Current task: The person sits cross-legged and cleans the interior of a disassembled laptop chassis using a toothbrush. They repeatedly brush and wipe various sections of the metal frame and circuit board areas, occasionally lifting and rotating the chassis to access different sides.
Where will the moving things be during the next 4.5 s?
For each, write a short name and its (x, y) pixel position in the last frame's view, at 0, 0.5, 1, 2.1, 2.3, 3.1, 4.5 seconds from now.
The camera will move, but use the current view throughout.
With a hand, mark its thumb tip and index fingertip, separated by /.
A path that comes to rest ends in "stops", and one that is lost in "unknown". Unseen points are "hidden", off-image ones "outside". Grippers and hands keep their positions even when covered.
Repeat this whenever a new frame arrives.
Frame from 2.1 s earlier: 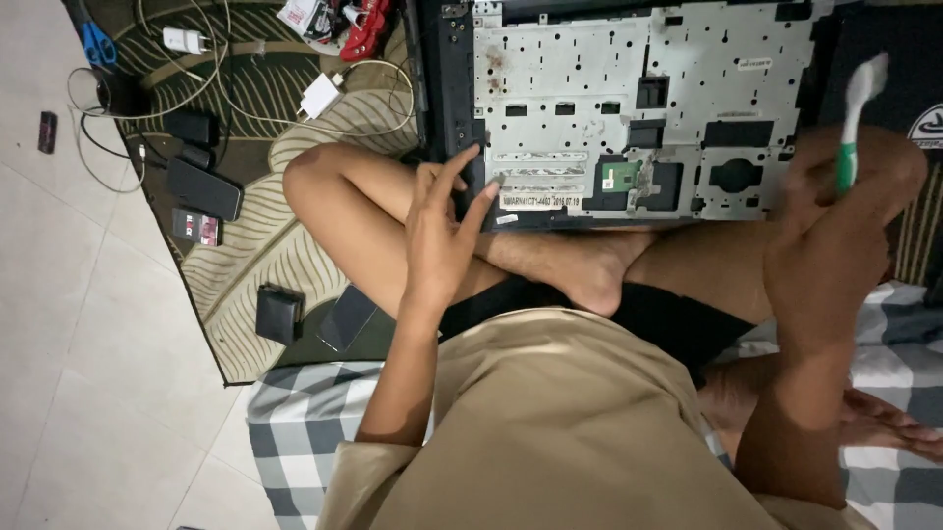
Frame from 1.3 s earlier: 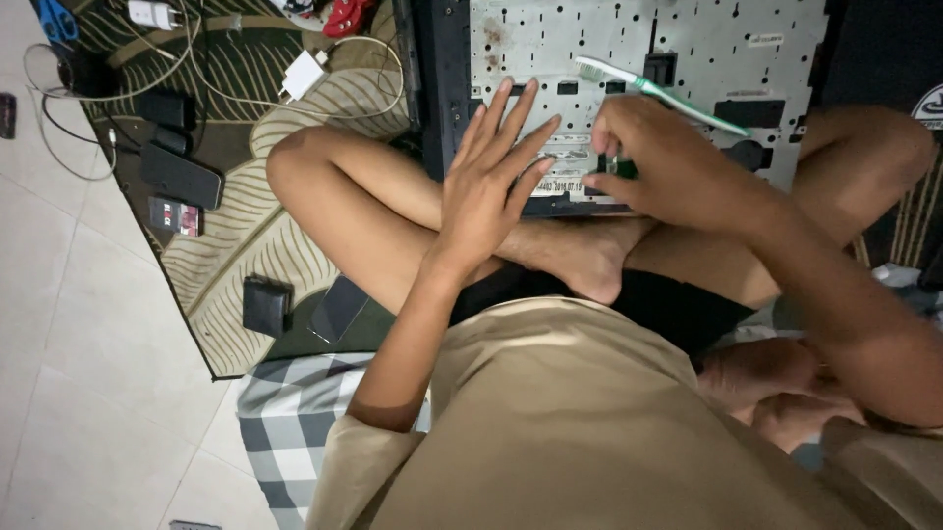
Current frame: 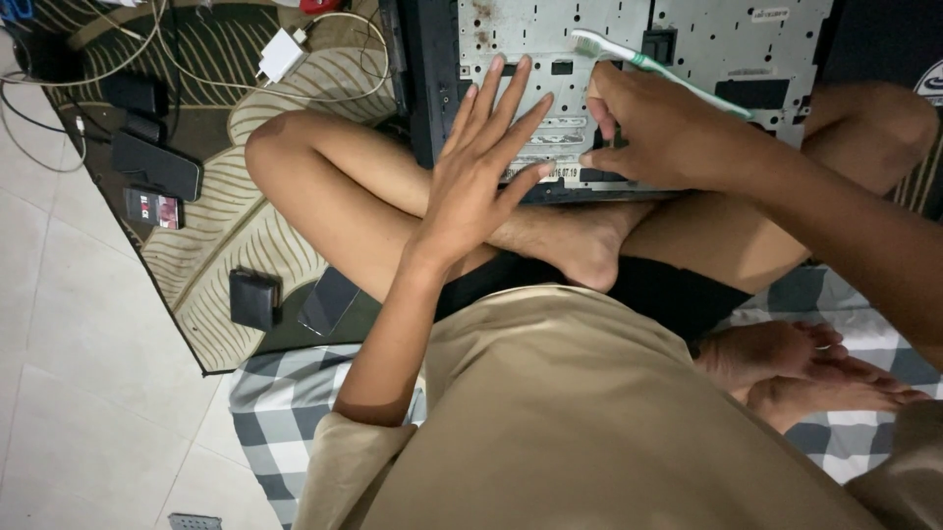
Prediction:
right hand: (587, 166)/(601, 128) (585, 165)/(603, 128) (586, 167)/(599, 127) (583, 164)/(609, 127) (588, 166)/(607, 127) (600, 147)/(601, 137) (595, 169)/(590, 165)

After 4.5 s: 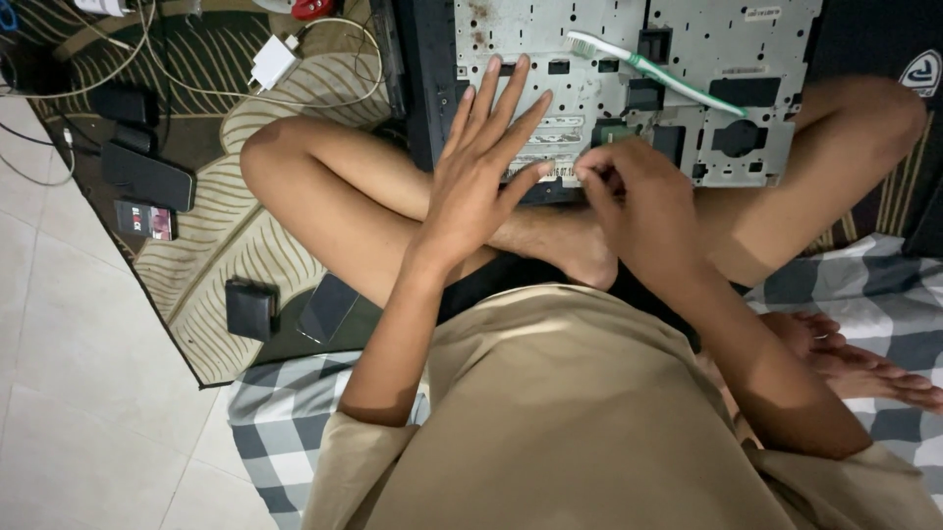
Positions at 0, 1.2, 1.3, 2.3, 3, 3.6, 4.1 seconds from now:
right hand: (587, 174)/(581, 170) (667, 124)/(651, 113) (608, 157)/(620, 132) (577, 166)/(602, 114) (579, 150)/(588, 129) (575, 158)/(596, 173) (577, 163)/(597, 175)

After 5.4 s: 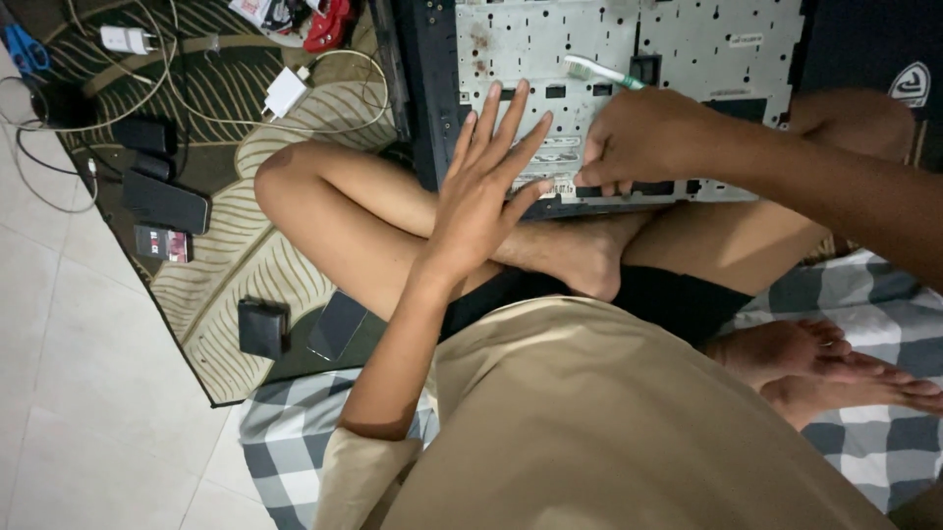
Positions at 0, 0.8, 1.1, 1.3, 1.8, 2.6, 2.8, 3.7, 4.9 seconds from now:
right hand: (576, 183)/(594, 193) (575, 185)/(598, 194) (569, 182)/(610, 218) (596, 190)/(602, 237) (594, 193)/(568, 235) (583, 201)/(564, 234) (583, 195)/(567, 231) (579, 190)/(572, 231) (590, 183)/(594, 185)

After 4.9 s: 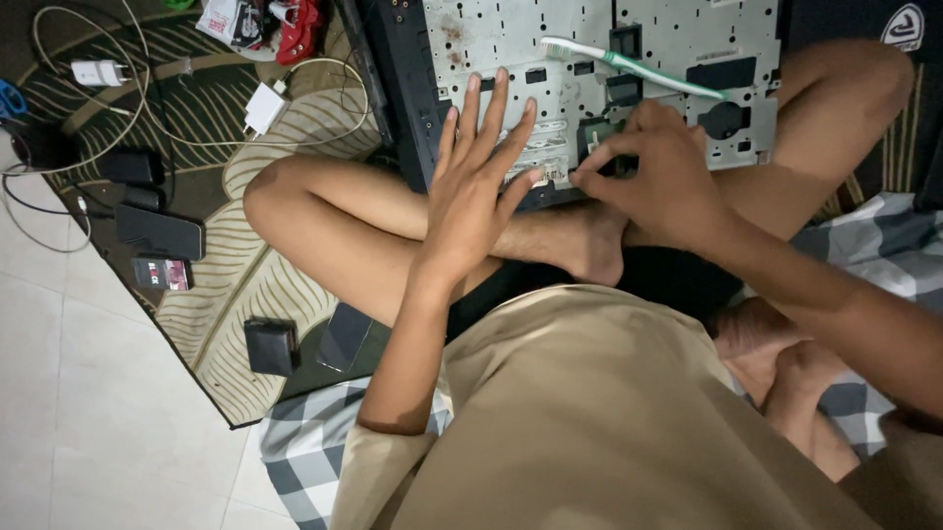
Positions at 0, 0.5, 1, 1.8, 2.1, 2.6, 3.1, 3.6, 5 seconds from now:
right hand: (576, 171)/(580, 173) (572, 177)/(575, 176) (567, 177)/(573, 173) (586, 185)/(566, 183) (577, 215)/(562, 182) (591, 167)/(562, 164) (574, 172)/(595, 186) (559, 180)/(587, 201) (560, 176)/(590, 203)

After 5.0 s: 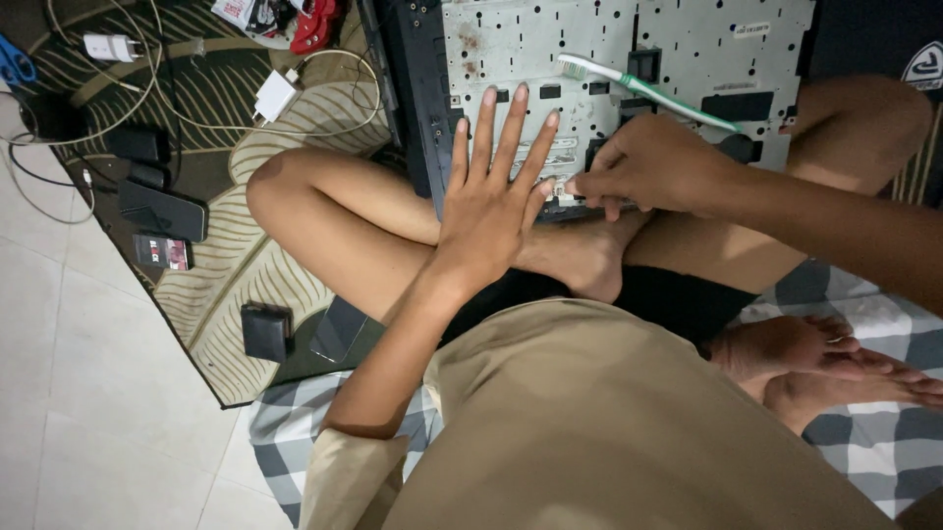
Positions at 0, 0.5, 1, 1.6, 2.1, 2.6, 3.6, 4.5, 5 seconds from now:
left hand: (555, 178)/(558, 118) (556, 175)/(558, 116) (557, 177)/(560, 115) (541, 176)/(552, 116) (541, 174)/(553, 115) (547, 173)/(555, 109) (546, 171)/(558, 110) (553, 179)/(558, 111) (536, 171)/(565, 123)
right hand: (569, 185)/(597, 216) (565, 183)/(588, 211) (565, 180)/(592, 214) (564, 183)/(587, 210) (569, 201)/(596, 227) (573, 194)/(595, 224) (572, 192)/(593, 218) (570, 200)/(591, 226) (671, 92)/(725, 43)

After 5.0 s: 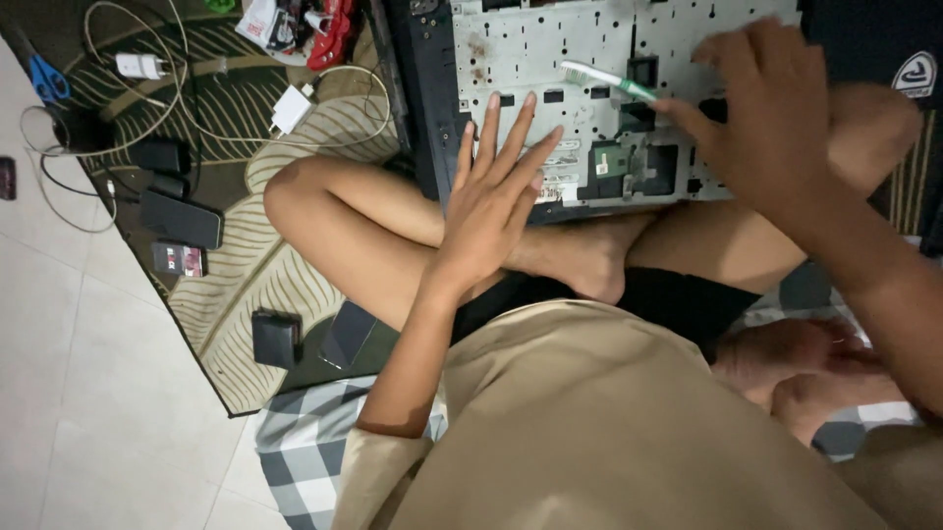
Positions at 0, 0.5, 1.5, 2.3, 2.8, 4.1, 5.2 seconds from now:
green and white toothbrush: (644, 94) (664, 174) (604, 242) (589, 260) (612, 228) (632, 65) (629, 72)
left hand: (535, 176)/(561, 129) (569, 200)/(568, 127) (558, 219)/(571, 125) (538, 225)/(567, 125) (562, 222)/(573, 126) (545, 190)/(546, 194) (526, 193)/(529, 193)
right hand: (660, 102)/(708, 56) (673, 205)/(679, 182) (616, 264)/(613, 254) (597, 273)/(594, 253) (628, 240)/(625, 231) (592, 110)/(618, 50) (585, 109)/(612, 50)

